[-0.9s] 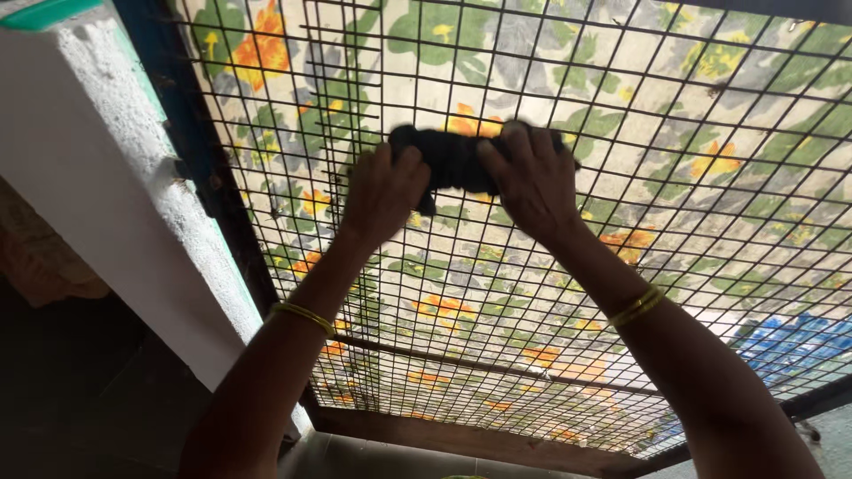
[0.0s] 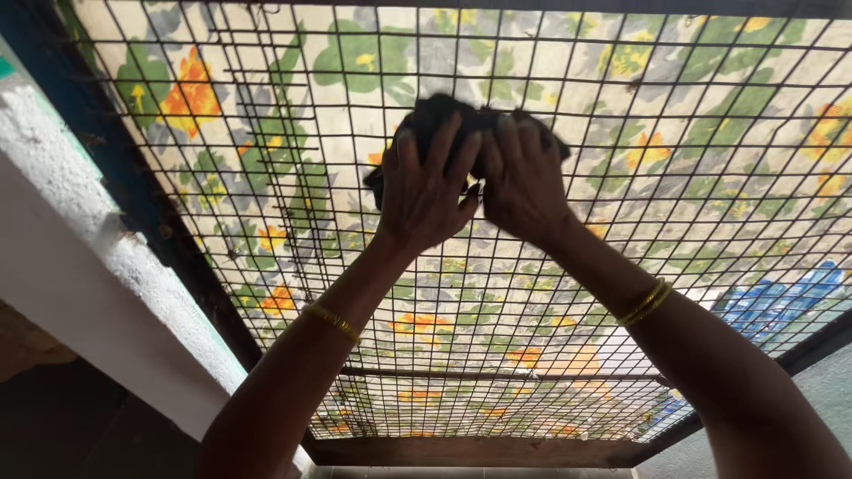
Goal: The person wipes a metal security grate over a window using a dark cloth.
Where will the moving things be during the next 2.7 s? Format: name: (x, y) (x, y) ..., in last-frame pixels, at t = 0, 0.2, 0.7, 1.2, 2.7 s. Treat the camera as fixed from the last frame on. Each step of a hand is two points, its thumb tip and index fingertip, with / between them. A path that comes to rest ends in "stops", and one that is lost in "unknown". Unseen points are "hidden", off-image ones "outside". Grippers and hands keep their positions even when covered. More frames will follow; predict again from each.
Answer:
dark cloth: (463, 140) (456, 133) (483, 77) (480, 137) (543, 88)
left hand: (466, 191)/(476, 133) (471, 154)/(489, 117) (457, 108)/(486, 32) (468, 152)/(492, 105) (518, 117)/(549, 49)
right hand: (490, 169)/(488, 129) (493, 146)/(498, 119) (513, 102)/(509, 54) (507, 155)/(505, 130) (573, 85)/(572, 67)

